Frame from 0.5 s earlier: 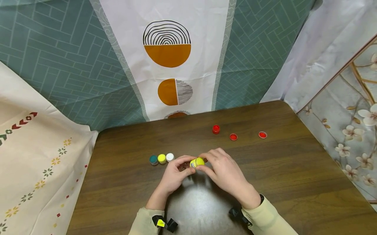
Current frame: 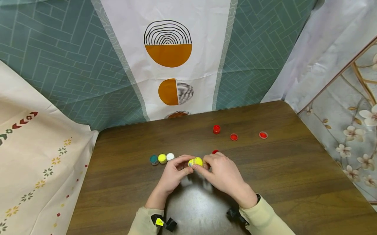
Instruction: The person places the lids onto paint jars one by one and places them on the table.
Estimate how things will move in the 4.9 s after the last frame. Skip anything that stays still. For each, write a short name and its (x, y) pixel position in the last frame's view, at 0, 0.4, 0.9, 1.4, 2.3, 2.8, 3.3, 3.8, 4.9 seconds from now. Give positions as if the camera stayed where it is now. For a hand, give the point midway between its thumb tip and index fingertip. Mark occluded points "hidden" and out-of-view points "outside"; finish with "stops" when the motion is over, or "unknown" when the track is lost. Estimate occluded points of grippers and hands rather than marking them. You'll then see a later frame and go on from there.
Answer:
right hand: (199, 170) (191, 163) (195, 165) (200, 168) (193, 164) (193, 166) (197, 163) (195, 159) (197, 160)

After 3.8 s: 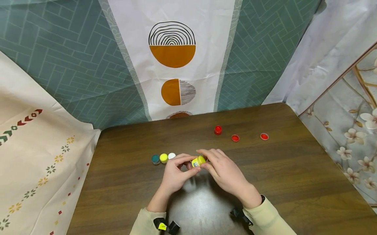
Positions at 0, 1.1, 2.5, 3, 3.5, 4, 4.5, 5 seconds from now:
yellow paint jar with lid: (199, 162) (197, 161) (185, 154) (183, 156) stops
left hand: (197, 165) (198, 165) (184, 154) stops
right hand: (197, 159) (199, 159) (222, 151) (228, 153) (225, 156) (224, 156) (224, 157) (227, 157)

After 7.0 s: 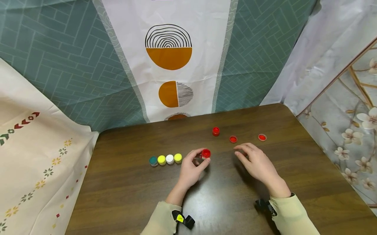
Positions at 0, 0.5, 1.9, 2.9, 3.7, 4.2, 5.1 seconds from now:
dark red paint jar: (206, 155) (189, 154) (193, 157) (192, 155) (195, 158) (194, 159) (197, 161)
red jar lid with clear rim: (233, 139) (233, 139) (232, 140) (213, 150) (205, 155) (202, 156) (201, 160)
left hand: (207, 155) (190, 155) (192, 159) (191, 156) (193, 159) (193, 160) (195, 162)
right hand: (233, 151) (233, 147) (230, 141) (208, 150) (201, 157) (200, 157) (198, 161)

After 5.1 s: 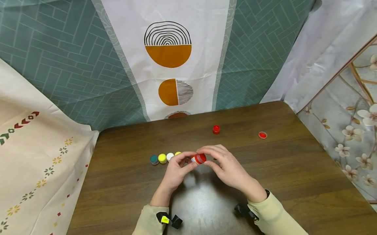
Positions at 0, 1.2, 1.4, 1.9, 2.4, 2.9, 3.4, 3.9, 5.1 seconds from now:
left hand: (195, 161) (199, 164) (198, 163) (195, 160) (195, 159) (197, 162) (200, 166) (199, 164) (202, 167)
right hand: (198, 159) (204, 161) (204, 157) (202, 155) (201, 158) (200, 160) (202, 165) (203, 161) (204, 166)

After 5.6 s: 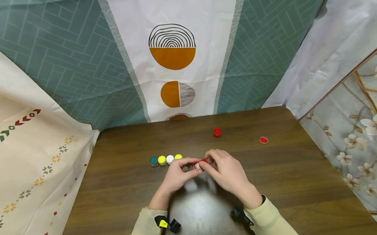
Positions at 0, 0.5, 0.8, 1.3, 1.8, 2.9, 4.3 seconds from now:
dark red paint jar: (200, 164) (199, 163) (198, 162) (186, 154) (190, 157) stops
red jar lid with clear rim: (204, 161) (201, 161) (201, 161) (187, 152) (190, 155) stops
left hand: (200, 167) (198, 166) (198, 164) (187, 154) (189, 158) (196, 150) (216, 133)
right hand: (201, 165) (197, 164) (196, 162) (213, 153) (216, 155) (226, 155) (250, 145)

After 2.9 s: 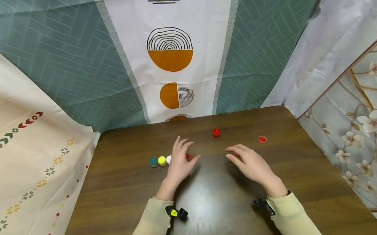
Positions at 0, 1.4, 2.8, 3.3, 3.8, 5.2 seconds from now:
bright red paint jar: (216, 133) (216, 134) (196, 144) (199, 145) (198, 146) (202, 149)
bright red jar lid with clear rim: (262, 139) (262, 139) hidden hidden hidden (221, 144)
left hand: (195, 150) (215, 133) (197, 145) (200, 145) (199, 146) (202, 148)
right hand: (225, 154) (248, 144) (251, 136) (231, 137) (228, 140) (218, 146)

